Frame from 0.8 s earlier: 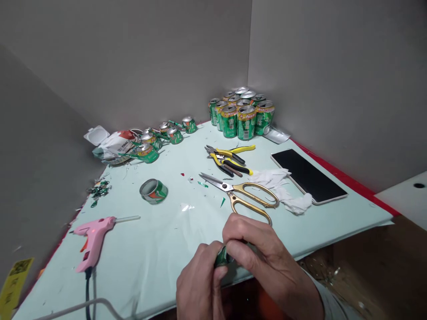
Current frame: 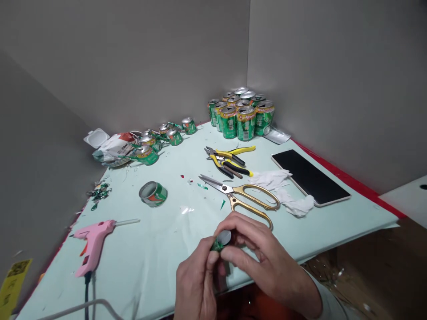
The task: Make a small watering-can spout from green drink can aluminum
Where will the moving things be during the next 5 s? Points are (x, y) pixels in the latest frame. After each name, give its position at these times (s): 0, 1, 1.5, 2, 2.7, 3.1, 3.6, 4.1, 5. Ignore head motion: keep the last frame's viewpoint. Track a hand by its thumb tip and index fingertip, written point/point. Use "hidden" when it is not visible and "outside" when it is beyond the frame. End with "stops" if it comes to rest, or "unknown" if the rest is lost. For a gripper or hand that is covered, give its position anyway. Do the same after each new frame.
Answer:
rolled green aluminum spout piece: (220, 242) (202, 286) (168, 250) (167, 257) (188, 226) (201, 221) (194, 199) (198, 194) (197, 188)
short cut green can body: (153, 194) (153, 194) (153, 194) (153, 194) (153, 194) (152, 198) (156, 196) (170, 198) (167, 194)
left hand: (219, 247)/(229, 259) (208, 265)/(219, 265) (171, 250)/(182, 241) (156, 252)/(165, 254) (156, 222)/(143, 209) (160, 207)/(130, 186) (162, 199)/(147, 183) (172, 204)/(169, 183) (176, 200)/(162, 181)
right hand: (222, 245)/(220, 245) (184, 251)/(194, 251) (196, 273)/(170, 263) (174, 260)/(159, 263) (191, 223)/(192, 228) (195, 220)/(199, 225) (186, 201)/(192, 207) (191, 196)/(197, 201) (192, 190)/(195, 193)

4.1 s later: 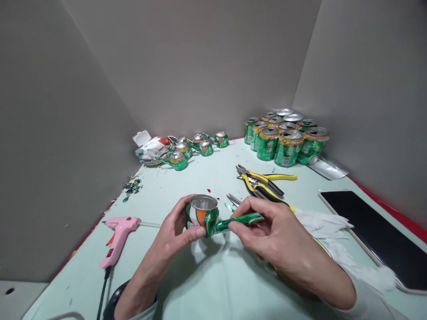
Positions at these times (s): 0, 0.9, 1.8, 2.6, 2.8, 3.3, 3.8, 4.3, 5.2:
rolled green aluminum spout piece: (239, 222) (237, 214) (237, 218) (235, 222) (228, 232) (235, 242) (242, 236) (229, 224) (231, 234)
short cut green can body: (203, 215) (201, 210) (194, 208) (186, 206) stops
left hand: (206, 224)/(204, 198) (210, 221)/(197, 194) (202, 211)/(188, 195) (218, 232)/(219, 221) (230, 240)/(232, 243) (229, 248)/(245, 239) (230, 244)/(229, 268) (213, 229)/(213, 220) (238, 245)/(235, 242)
right hand: (231, 224)/(237, 230) (231, 215)/(235, 219) (234, 211)/(242, 221) (227, 223)/(231, 230) (223, 239)/(225, 241) (222, 254)/(217, 244) (223, 235)/(229, 246) (232, 225)/(233, 227) (231, 227)/(235, 227)

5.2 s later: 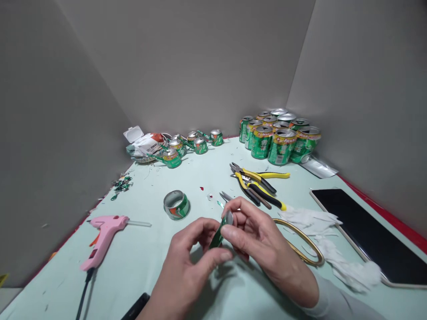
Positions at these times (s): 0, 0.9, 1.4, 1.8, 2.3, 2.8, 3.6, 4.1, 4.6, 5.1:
rolled green aluminum spout piece: (221, 232) (225, 227) (225, 227) (217, 228) (214, 231) (210, 236) (209, 236) (215, 229) (221, 227) (226, 231)
left hand: (228, 244)/(225, 240) (217, 237)/(227, 248) (217, 240)/(224, 235) (209, 230)/(216, 238) (203, 232)/(212, 245) (202, 234)/(209, 255) (200, 232)/(209, 247) (214, 233)/(221, 232) (208, 232)/(216, 247) (213, 233)/(220, 249)
right hand: (220, 224)/(225, 224) (222, 227)/(218, 229) (227, 230)/(228, 223) (221, 224)/(221, 221) (215, 232)/(217, 230) (228, 232)/(208, 238) (222, 234)/(210, 238) (225, 225)/(222, 239) (217, 231)/(215, 215) (218, 233)/(219, 236)

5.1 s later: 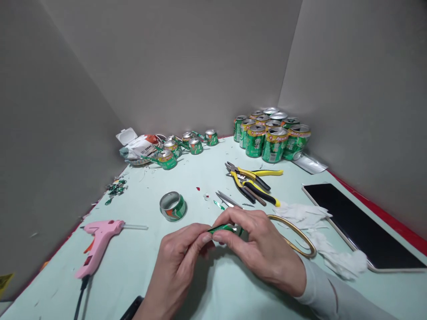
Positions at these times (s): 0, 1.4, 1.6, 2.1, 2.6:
rolled green aluminum spout piece: (222, 229) (185, 225) (178, 233) (171, 253) (177, 251)
gold-handled scissors: (262, 219) (256, 224) (255, 226) (255, 224) (257, 269)
left hand: (209, 232)/(217, 247) (181, 217)/(184, 219) (176, 221)/(179, 229) (172, 239)/(178, 248) (179, 237)/(181, 248)
right hand: (214, 232)/(215, 235) (256, 219)/(251, 224) (261, 230)/(255, 228) (268, 237)/(268, 231) (262, 301)/(246, 265)

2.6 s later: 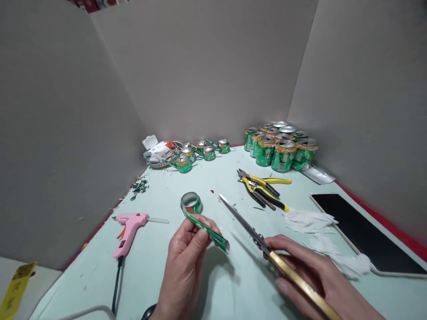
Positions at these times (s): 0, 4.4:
rolled green aluminum spout piece: (208, 231) (232, 240)
gold-handled scissors: (270, 253) (268, 265)
left hand: (209, 221)/(211, 229) (235, 236)/(236, 241)
right hand: (274, 280)/(260, 251) (282, 281)/(267, 279)

